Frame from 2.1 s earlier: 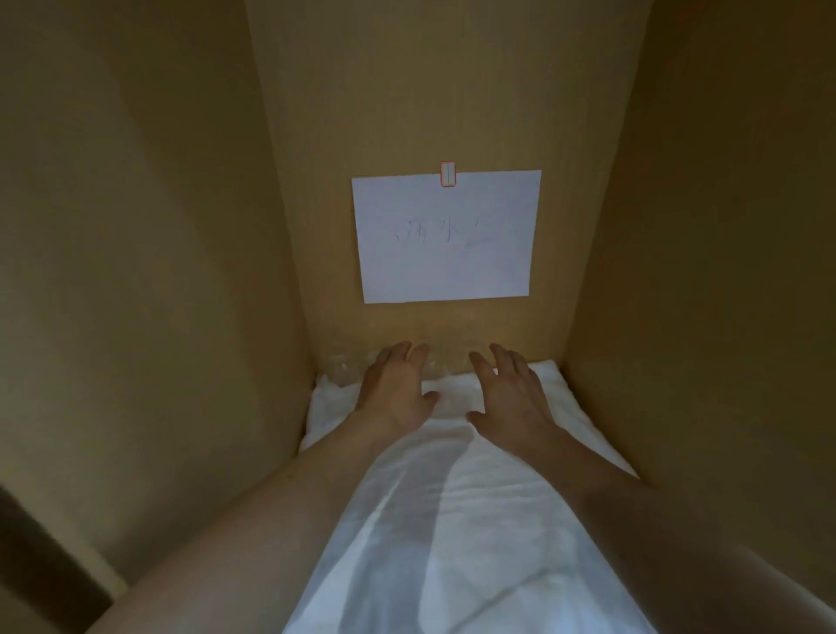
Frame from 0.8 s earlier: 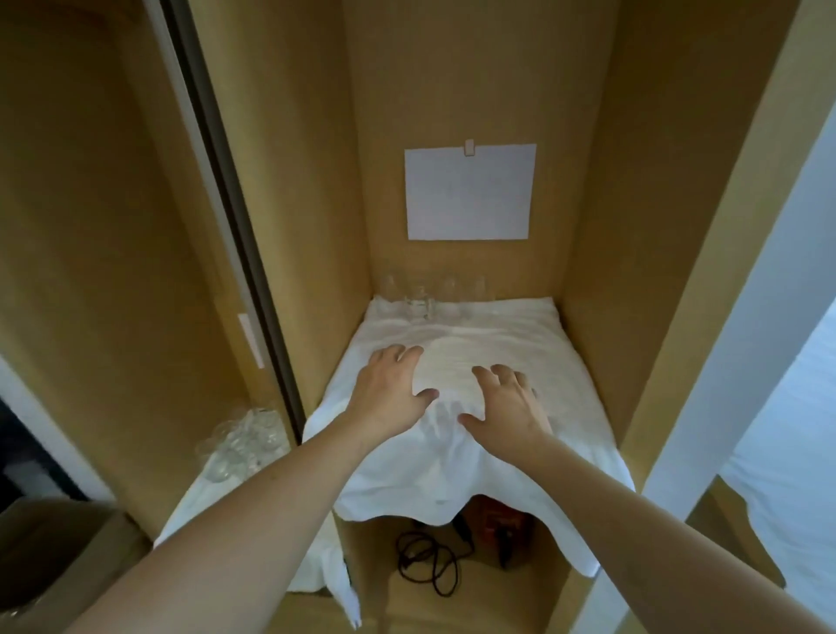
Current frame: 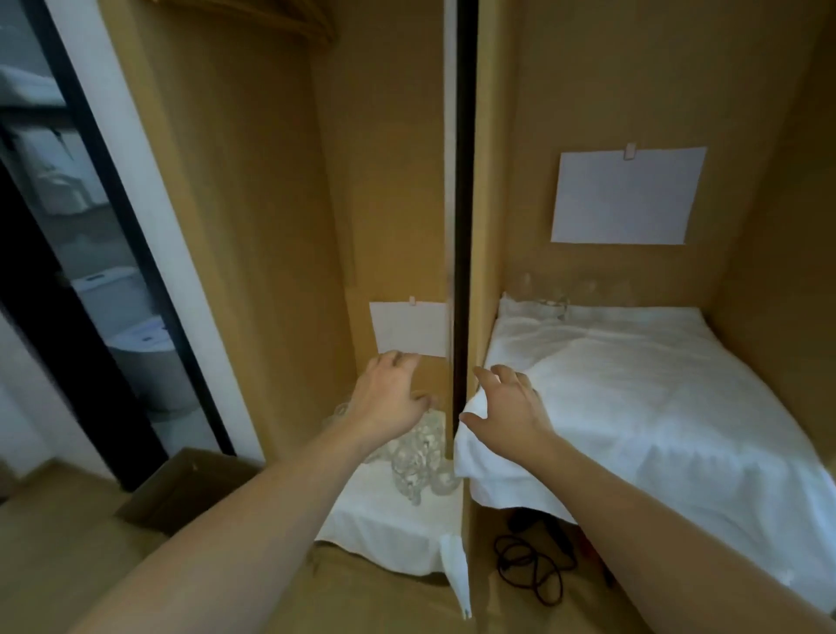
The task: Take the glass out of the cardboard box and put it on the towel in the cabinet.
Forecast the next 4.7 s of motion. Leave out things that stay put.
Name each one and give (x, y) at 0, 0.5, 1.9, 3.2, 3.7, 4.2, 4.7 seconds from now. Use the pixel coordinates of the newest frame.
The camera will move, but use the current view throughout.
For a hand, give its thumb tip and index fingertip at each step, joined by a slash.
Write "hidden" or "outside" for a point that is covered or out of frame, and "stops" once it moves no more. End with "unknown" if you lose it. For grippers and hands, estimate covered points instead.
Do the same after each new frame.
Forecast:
tall clear drinking glass: hidden hidden (395, 474) (395, 474) (398, 465) (386, 382) (342, 284)
dimpled glass mug: hidden hidden (408, 465) (408, 465) (401, 453) (404, 390) (386, 290)
left hand: (436, 391)/(417, 352) (333, 432)/(322, 398) (351, 409)/(344, 395) (401, 444)/(398, 424) (395, 431)/(390, 413) (381, 359)/(372, 343) (345, 257)/(320, 246)
right hand: (463, 410)/(477, 366) (364, 456)/(385, 416) (377, 431)/(397, 422) (398, 484)/(405, 492) (392, 473)/(396, 474) (400, 399)/(396, 408) (389, 285)/(382, 300)

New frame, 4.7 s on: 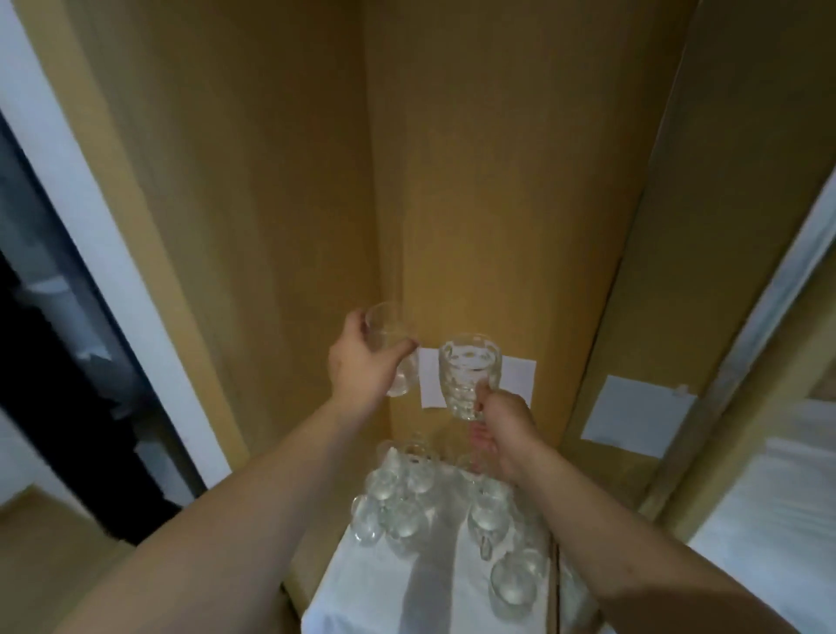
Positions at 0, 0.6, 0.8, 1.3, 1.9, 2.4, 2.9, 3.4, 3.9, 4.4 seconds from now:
tall clear drinking glass: (393, 348) (321, 294) (294, 323) (383, 436) (819, 564) outside outside outside (807, 477) (762, 460)
dimpled glass mug: (469, 375) (433, 287) (405, 317) (473, 499) outside outside outside outside outside outside
left hand: (418, 337)/(373, 310) (303, 242)/(263, 221) (232, 263)/(219, 243) (327, 426)/(317, 403) unknown
right hand: (481, 376)/(470, 402) (447, 288)/(436, 331) (417, 322)/(406, 370) (506, 533)/(499, 604) outside outside outside outside outside outside

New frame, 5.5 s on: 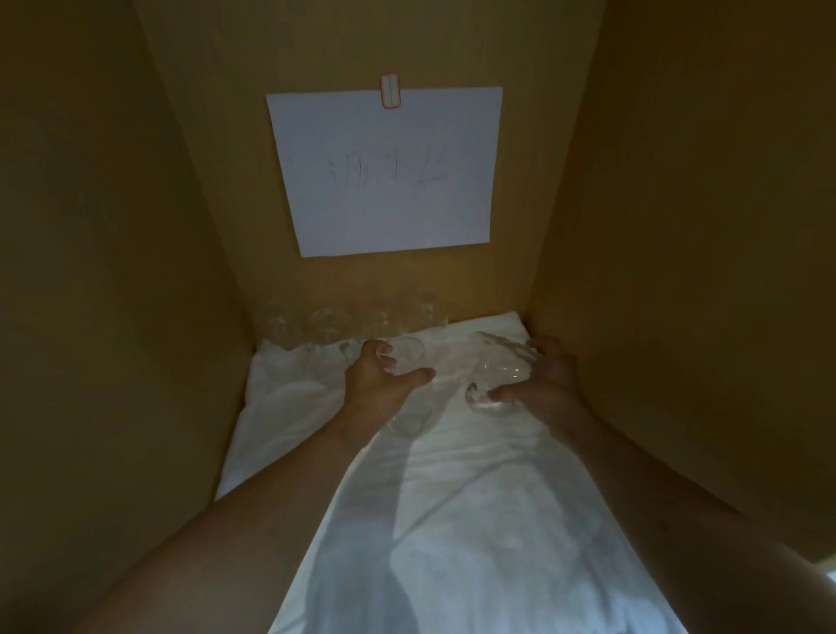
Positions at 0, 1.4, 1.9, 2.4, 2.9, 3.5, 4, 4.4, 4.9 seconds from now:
tall clear drinking glass: (408, 384) (427, 357) (404, 392) (354, 374) (283, 352) (269, 363) stops
dimpled glass mug: (502, 374) (473, 334) stops
left hand: (433, 369)/(397, 353) (451, 337)/(410, 326) (417, 378)/(376, 361) (320, 436)/(291, 412) (294, 453)/(265, 421) (297, 447)/(270, 418) (321, 438)/(298, 401) (367, 473)/(349, 428) (433, 511)/(399, 446)
right hand: (486, 391)/(520, 347) (450, 411)/(445, 374) (416, 447)/(418, 407) (346, 406)/(355, 351) (277, 377)/(280, 326) (266, 397)/(256, 331) (346, 423)/(357, 355) (400, 487)/(423, 418) (465, 536)/(485, 447)

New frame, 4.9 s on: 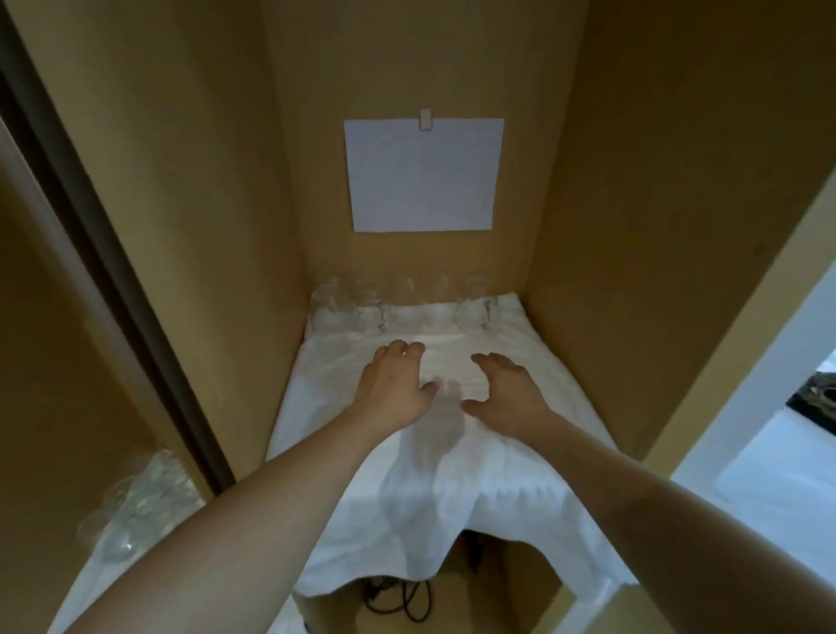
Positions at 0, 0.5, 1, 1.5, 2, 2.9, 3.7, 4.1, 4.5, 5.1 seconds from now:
left hand: (438, 377)/(418, 342) (475, 472)/(442, 423) (356, 545)/(319, 485) outside outside outside (70, 523)/(51, 520) (105, 528)/(73, 519) (118, 535)/(95, 522) (107, 533)/(81, 525)
right hand: (459, 401)/(477, 352) (500, 481)/(509, 411) (409, 545)/(423, 452) outside/(147, 585) outside (40, 566)/(88, 516) (114, 542)/(156, 520) (144, 542)/(181, 524) (158, 543)/(177, 538) (155, 548)/(161, 551)

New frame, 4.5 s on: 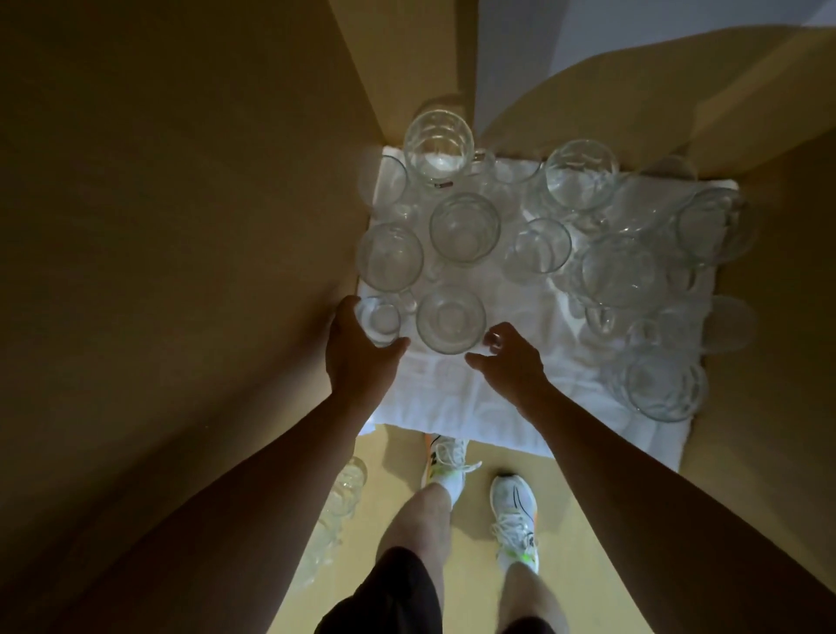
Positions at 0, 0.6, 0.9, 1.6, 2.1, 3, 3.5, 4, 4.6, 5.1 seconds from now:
clear glass tumbler: (379, 320) (387, 356) (380, 366) hidden hidden hidden hidden hidden hidden hidden
dimpled glass mug: (451, 319) (493, 354) (552, 374) hidden hidden hidden hidden hidden hidden hidden
left hand: (409, 341)/(361, 305) (428, 387)/(368, 348) (452, 462)/(347, 386) unknown
right hand: (466, 356)/(484, 343) (495, 400)/(504, 406) (548, 443)/(559, 467) unknown

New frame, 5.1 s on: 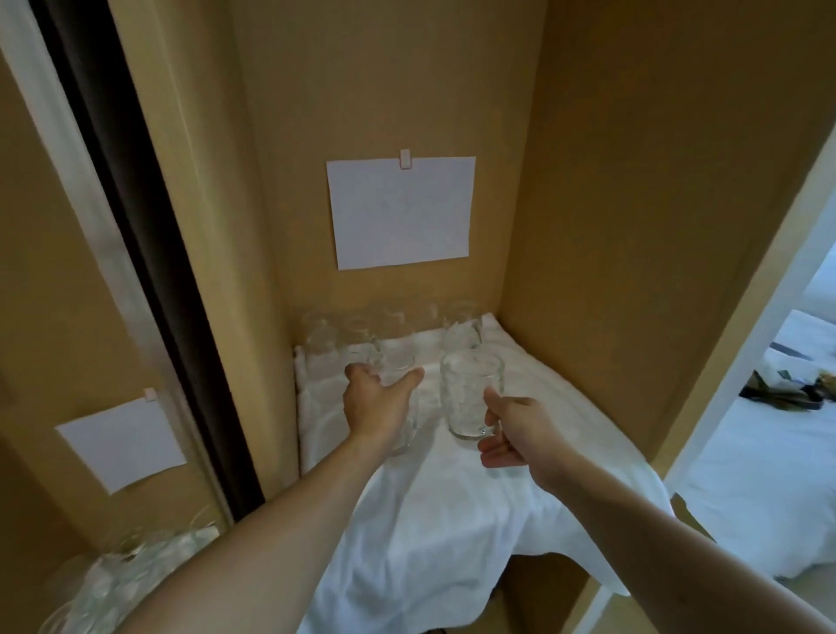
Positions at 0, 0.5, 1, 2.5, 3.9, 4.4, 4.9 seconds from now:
clear glass tumbler: (395, 405) (396, 390) (393, 390) (377, 347) (371, 356) stops
dimpled glass mug: (472, 392) (453, 371) (449, 380) (450, 379) (421, 358) (412, 354) (413, 353)
left hand: (420, 365)/(375, 370) (418, 364)/(379, 369) (414, 375)/(372, 372) (373, 360)/(381, 336) (365, 359)/(373, 326) (363, 358)/(373, 325) (371, 352)/(375, 313)
right hand: (486, 388)/(486, 425) (465, 373)/(465, 399) (470, 399)/(470, 388) (463, 407)/(448, 385) (427, 354)/(399, 327) (423, 364)/(394, 334) (409, 364)/(396, 318)

